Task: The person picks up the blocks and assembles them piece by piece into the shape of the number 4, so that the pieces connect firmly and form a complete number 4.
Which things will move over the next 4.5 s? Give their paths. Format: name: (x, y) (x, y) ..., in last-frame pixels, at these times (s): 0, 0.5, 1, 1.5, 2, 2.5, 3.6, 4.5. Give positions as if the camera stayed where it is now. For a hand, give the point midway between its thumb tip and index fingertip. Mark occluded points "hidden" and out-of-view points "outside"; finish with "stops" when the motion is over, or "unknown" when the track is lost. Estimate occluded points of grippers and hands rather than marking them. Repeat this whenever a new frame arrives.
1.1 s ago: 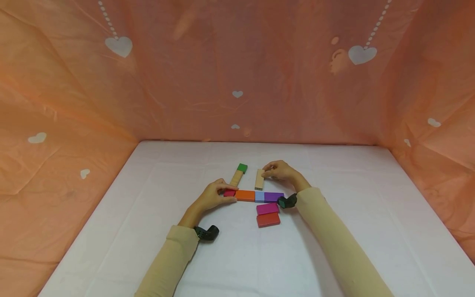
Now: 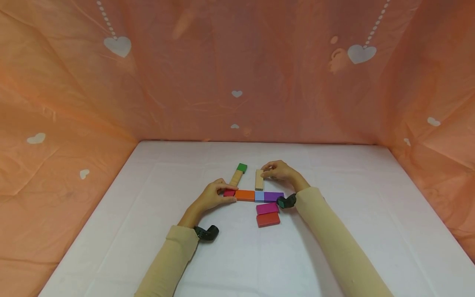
right hand: (259, 174) (259, 175) (259, 175) (258, 176) (259, 176) (259, 176) (261, 182) (269, 193)

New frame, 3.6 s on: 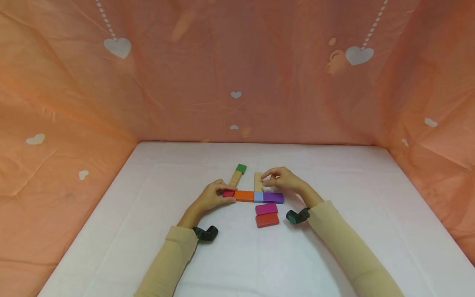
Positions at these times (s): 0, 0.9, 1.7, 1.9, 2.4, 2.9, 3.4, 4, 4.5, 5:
left hand: (233, 195) (233, 195) (236, 194) (239, 197) (252, 207) (258, 209) (259, 210) (258, 211) (256, 213) (254, 214)
right hand: (260, 183) (268, 193) (276, 198) stops

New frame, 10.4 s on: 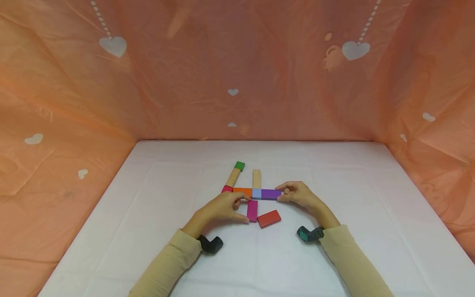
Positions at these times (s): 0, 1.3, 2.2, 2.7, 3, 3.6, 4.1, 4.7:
left hand: (247, 212) (249, 213) (253, 213) (254, 212) (253, 211) (253, 211) (257, 215) (262, 221)

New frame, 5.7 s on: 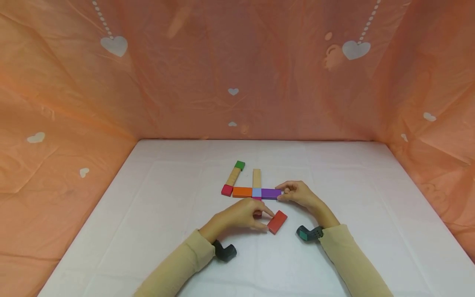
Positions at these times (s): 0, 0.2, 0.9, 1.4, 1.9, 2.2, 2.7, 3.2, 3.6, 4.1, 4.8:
red rectangular block: (277, 222) (278, 222) (277, 222) (277, 222) (277, 223) (276, 224) (274, 225) (272, 227) (270, 228) (268, 231) (265, 234)
left hand: (268, 225) (272, 224) (273, 222) (272, 223) (273, 223) (272, 225) (270, 226) (268, 228) (265, 228) (263, 230) (259, 235)

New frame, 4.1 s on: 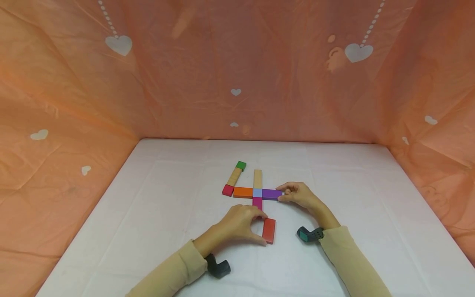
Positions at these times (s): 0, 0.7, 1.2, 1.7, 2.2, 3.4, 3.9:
red rectangular block: (269, 231) (265, 234) (263, 235) (260, 234) (259, 233) stops
left hand: (264, 231) (260, 235) (258, 236) stops

